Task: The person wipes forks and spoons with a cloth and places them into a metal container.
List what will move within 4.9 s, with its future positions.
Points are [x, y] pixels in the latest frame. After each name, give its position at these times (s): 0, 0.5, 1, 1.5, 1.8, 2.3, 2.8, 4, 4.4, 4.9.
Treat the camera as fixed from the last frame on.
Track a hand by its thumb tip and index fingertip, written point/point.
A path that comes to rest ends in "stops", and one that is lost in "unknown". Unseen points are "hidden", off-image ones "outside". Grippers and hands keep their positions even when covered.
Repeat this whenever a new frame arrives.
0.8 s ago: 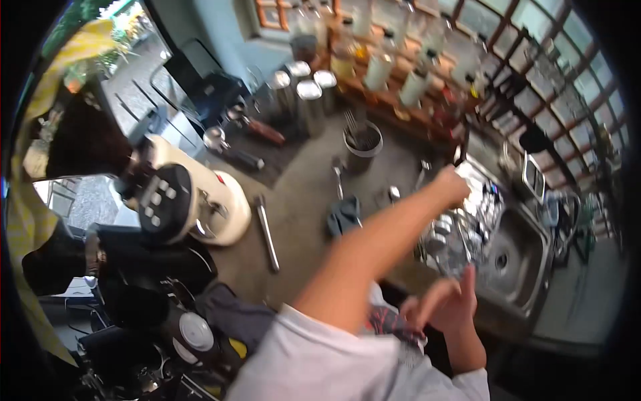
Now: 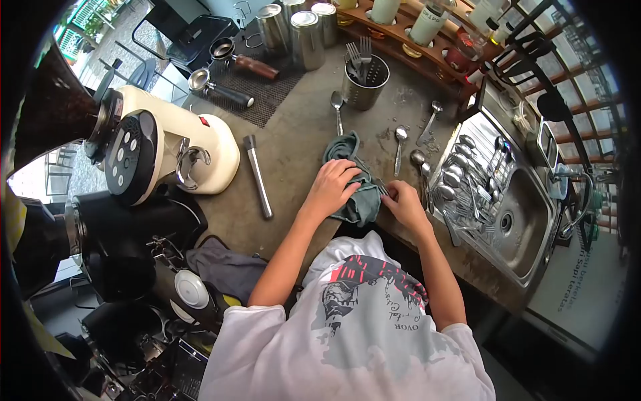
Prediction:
gray-green cloth: [355, 185] [373, 185] [559, 268] [517, 258] [482, 241] [458, 243] [431, 233] [412, 228] [382, 229] [450, 284]
metal fork: [382, 188] [459, 187] hidden hidden hidden hidden [409, 238] [392, 206] [415, 199] [411, 205]
left hand: [357, 184]/[357, 171] [357, 167]/[356, 161] [459, 220]/[490, 214] [455, 204]/[472, 179] [437, 196]/[439, 171] [422, 187]/[423, 180] [389, 148]/[385, 151] [375, 157]/[359, 169] [343, 145]/[338, 153] [383, 223]/[396, 218]
right hand: [386, 194]/[390, 188] [454, 189]/[460, 187] [448, 203]/[450, 192] [462, 195]/[456, 181] [451, 202]/[443, 181] [425, 215]/[441, 185] [406, 238]/[407, 222] [396, 216]/[392, 213] [418, 212]/[415, 210] [420, 211]/[421, 210]

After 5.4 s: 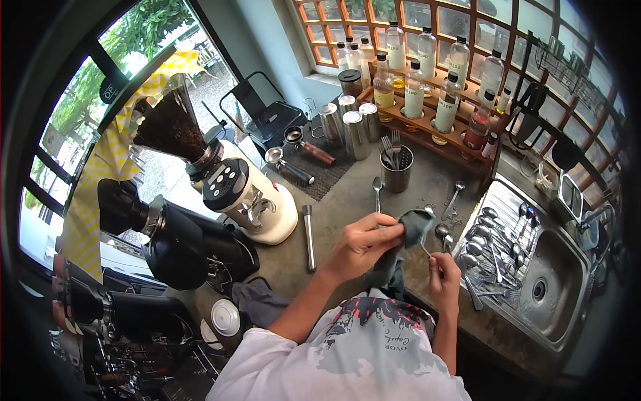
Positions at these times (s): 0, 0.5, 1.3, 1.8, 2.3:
gray-green cloth: [401, 246] [404, 247] [403, 260] [399, 254] [393, 257]
metal fork: [426, 252] [409, 260] hidden hidden hidden
left hand: [392, 245]/[401, 233] [390, 238]/[399, 222] [392, 258]/[399, 239] [385, 254]/[391, 239] [368, 254]/[382, 244]
right hand: [434, 258]/[434, 258] [419, 269]/[419, 269] [427, 266]/[433, 264] stops

